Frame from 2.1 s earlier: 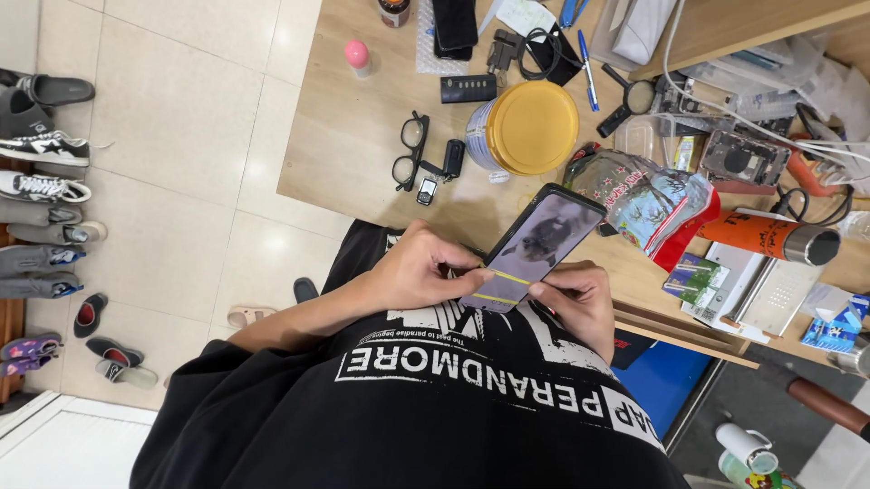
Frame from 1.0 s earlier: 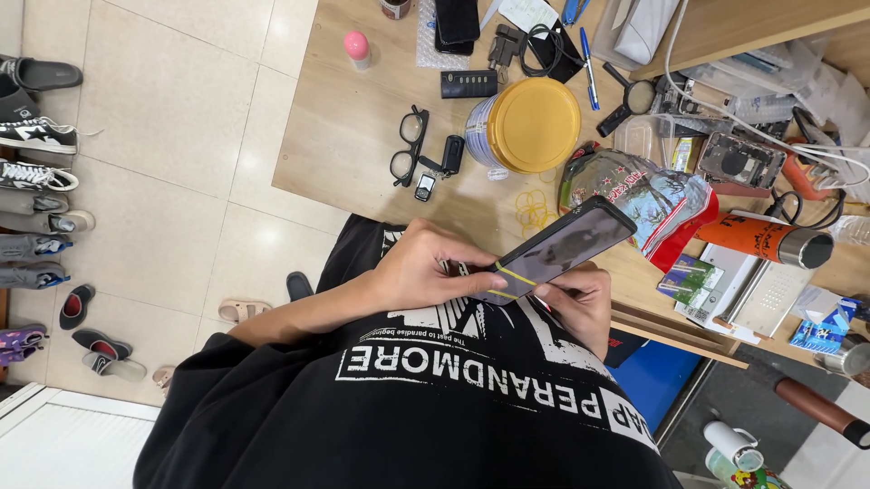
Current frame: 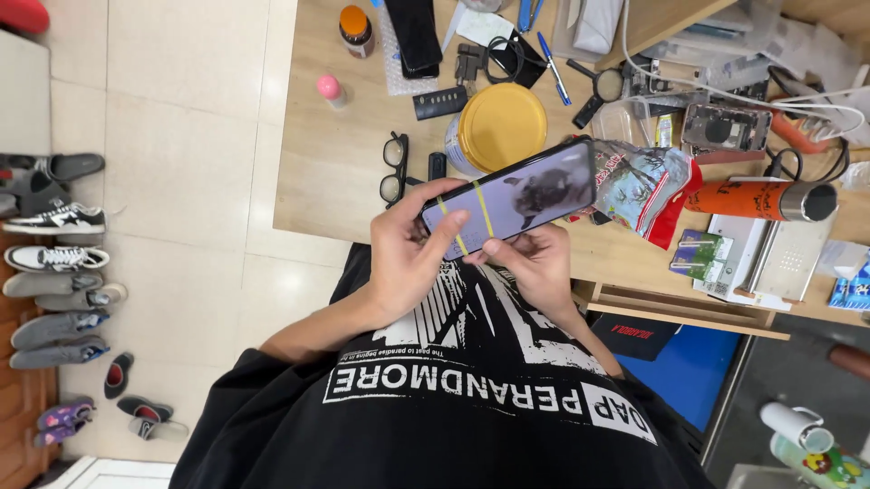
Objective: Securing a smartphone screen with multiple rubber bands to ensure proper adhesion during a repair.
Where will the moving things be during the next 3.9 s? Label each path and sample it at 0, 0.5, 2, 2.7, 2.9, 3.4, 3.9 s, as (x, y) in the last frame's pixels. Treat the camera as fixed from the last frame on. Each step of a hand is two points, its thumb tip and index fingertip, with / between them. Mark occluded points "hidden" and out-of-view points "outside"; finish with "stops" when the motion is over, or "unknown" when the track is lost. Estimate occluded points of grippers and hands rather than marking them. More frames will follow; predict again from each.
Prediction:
black smartphone: (511, 200) (498, 218) (471, 264) (438, 238) (455, 243) (470, 241) (460, 241)
left hand: (459, 214)/(458, 182) (464, 255)/(455, 212) (460, 228)/(474, 229) (447, 241)/(441, 232) (461, 244)/(461, 219) (479, 240)/(474, 228) (470, 236)/(466, 226)
right hand: (484, 247)/(481, 247) (483, 256)/(484, 272) (484, 284)/(492, 226) (518, 225)/(521, 216) (505, 222)/(515, 214) (508, 217)/(513, 217) (514, 214)/(519, 213)

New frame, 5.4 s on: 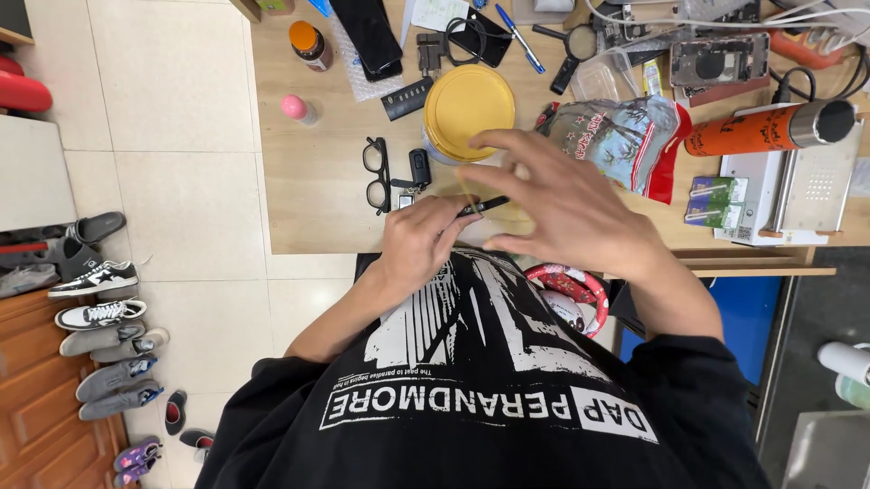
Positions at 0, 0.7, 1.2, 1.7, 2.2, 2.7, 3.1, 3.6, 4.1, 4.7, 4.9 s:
black smartphone: (476, 208) (449, 202) (469, 199) (432, 193) (423, 194) (467, 199) (441, 197) (446, 202) (479, 211) (474, 231) (466, 246)
yellow rubber band: hidden (495, 196) (450, 205) (484, 179) (472, 179) (467, 183) (463, 188) (478, 195) (507, 223) (486, 210) (470, 213)
left hand: (477, 213)/(474, 203) (440, 204)/(434, 194) (468, 202)/(465, 187) (431, 185)/(424, 171) (420, 190)/(410, 175) (464, 205)/(460, 190) (443, 190)/(427, 154) (438, 202)/(414, 180) (469, 207)/(476, 200) (480, 221)/(468, 190) (476, 228)/(456, 195)
right hand: (493, 244)/(459, 176) (576, 177)/(551, 135) (458, 247)/(431, 157) (551, 188)/(561, 187) (618, 179)/(608, 142) (482, 244)/(437, 164) (507, 197)/(512, 177) (626, 173)/(606, 196) (493, 235)/(482, 191) (505, 194)/(495, 174) (508, 205)/(505, 190)

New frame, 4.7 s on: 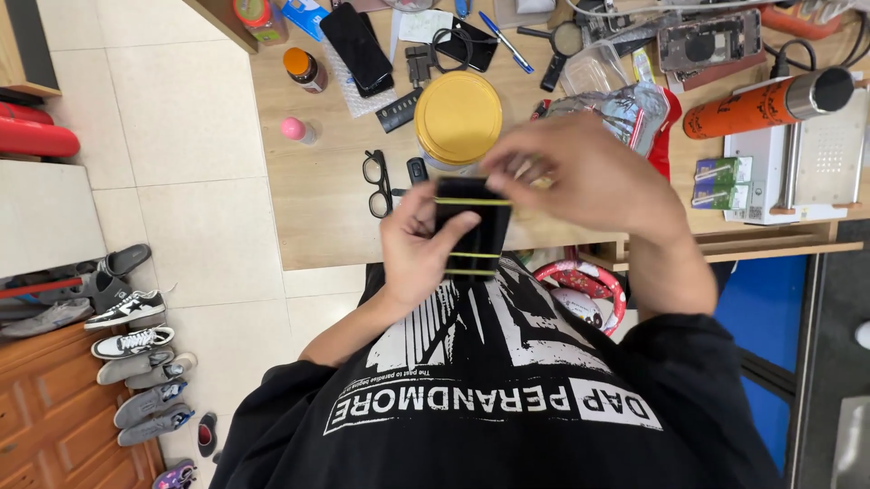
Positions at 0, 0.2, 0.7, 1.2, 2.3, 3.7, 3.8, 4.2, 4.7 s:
black smartphone: (472, 227) (464, 242) (469, 250) (470, 252) (471, 244) stops
yellow rubber band: (474, 202) (466, 208) (471, 214) (471, 226) (473, 227) (470, 239) stops
left hand: (477, 217)/(462, 187) (472, 224)/(451, 193) (440, 211)/(446, 213) (441, 225)/(447, 222) (443, 220)/(449, 248) (438, 236)/(444, 258) (439, 237)/(440, 264) stops
right hand: (496, 187)/(484, 168) (502, 199)/(499, 185) (504, 211)/(504, 213) (503, 225)/(506, 229) (497, 220)/(492, 226) (502, 238)/(496, 242) stops

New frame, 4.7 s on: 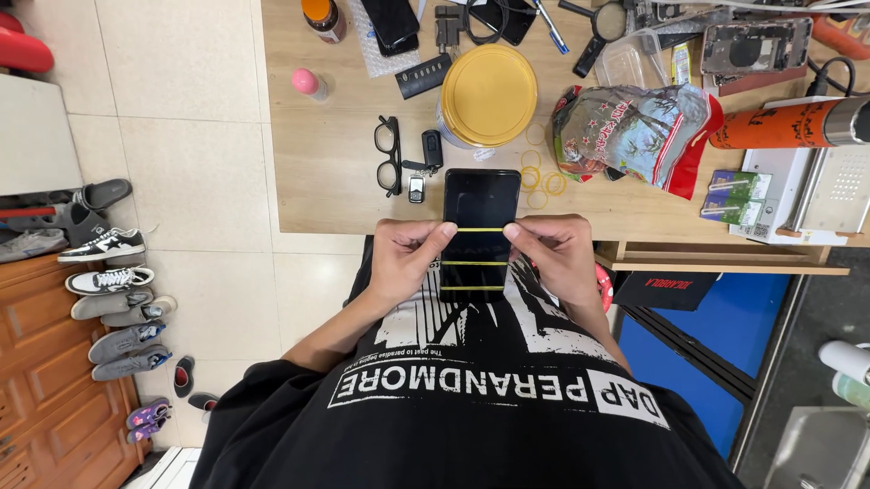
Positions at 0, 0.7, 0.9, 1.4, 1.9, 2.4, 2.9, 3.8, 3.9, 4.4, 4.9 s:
black smartphone: (478, 235) (456, 229) (440, 225) (436, 235) (436, 233) (451, 230) (482, 225) (462, 217) (456, 212) (472, 207) (457, 197)
yellow rubber band: (480, 230) (462, 226) (449, 219) (445, 235) (447, 233) (460, 238) (463, 235) (468, 228) (466, 222) (464, 216) (462, 210)
yellow rubber band: (536, 198) (536, 198) (536, 198) (536, 198) (540, 201) (523, 202) hidden (537, 236) (522, 236) (509, 276) hidden
left hand: (451, 224)/(443, 258) (425, 210)/(449, 224) (426, 204)/(437, 220) (433, 214)/(430, 209) (432, 213)/(430, 212) (449, 220)/(448, 222) (478, 237)/(471, 226) (454, 218)/(450, 212) (452, 213)/(446, 207) (464, 206)/(466, 211) (455, 191)/(444, 187)
right hand: (514, 233)/(505, 239) (496, 223)/(479, 220) (540, 181)/(544, 178) (546, 191)/(548, 193) (521, 207)/(529, 199) (538, 212)/(541, 212) (545, 252)/(555, 184) (611, 146)/(611, 184) (613, 152)/(602, 170) (485, 250)/(447, 181) (563, 191)/(566, 178)

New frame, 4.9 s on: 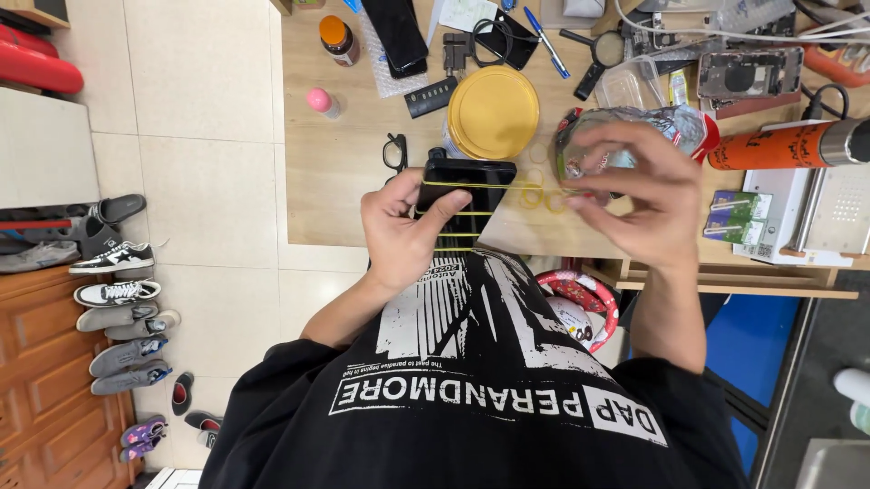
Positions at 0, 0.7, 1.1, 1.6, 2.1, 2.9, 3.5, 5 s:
black smartphone: (464, 201) (461, 206) (494, 210) (480, 201) (480, 198) (472, 191) (501, 219) (486, 271)
yellow rubber band: (469, 213) (473, 214) (478, 215) (484, 216) (482, 208) hidden hidden (483, 279)
yellow rubber band: (506, 186) (496, 198) (503, 192) (487, 197) (480, 196) (477, 193) (518, 219) (493, 255)
left hand: (463, 195)/(452, 191) (457, 210)/(446, 198) (488, 223)/(485, 199) (482, 208)/(472, 186) (477, 193)/(469, 174) (480, 202)/(458, 175) (491, 217)/(500, 207) (456, 250)/(471, 253)
right hand: (567, 196)/(570, 183) (576, 204)/(595, 124) (504, 247)/(475, 176) (523, 202)/(512, 171) (489, 258)/(516, 274) (570, 198)/(556, 142) (515, 228)/(503, 201) (528, 255)/(530, 252)

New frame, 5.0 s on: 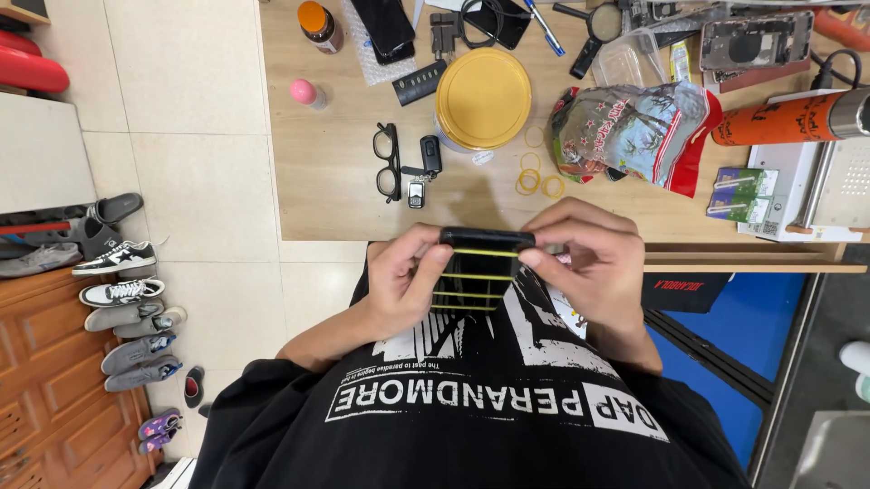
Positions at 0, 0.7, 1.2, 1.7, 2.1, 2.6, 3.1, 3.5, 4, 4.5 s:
black smartphone: (478, 268) (476, 259) (421, 226) (413, 245) (439, 231) (456, 216) (456, 214) (408, 153) (398, 111) (425, 152)
yellow rubber band: (476, 276) (476, 269) hidden hidden hidden hidden hidden (417, 161) (381, 106) (420, 152)
yellow rubber band: (484, 253) (479, 242) (448, 248) (418, 253) (431, 241) (450, 224) (414, 180) (379, 136) (339, 60) (393, 118)
yellow rubber band: (553, 186) (553, 186) (553, 186) (549, 186) (542, 188) hidden hidden (399, 205) (432, 157) (401, 191)
left hand: (447, 246)/(463, 249) (438, 235)/(455, 230) (405, 237)/(395, 219) (432, 254)/(411, 235) (455, 237)/(443, 220) (471, 220)/(459, 206) (474, 215)/(465, 206) (376, 133)/(358, 122) (325, 88)/(330, 41) (378, 113)/(368, 106)
right hand: (521, 249)/(524, 246) (520, 238)/(527, 237) (553, 172)/(557, 167) (547, 187)/(551, 190) (568, 180)/(570, 180) (525, 230)/(548, 181) (467, 250)/(466, 168) (502, 201)/(510, 210) (614, 183)/(608, 214) (532, 223)/(526, 168)

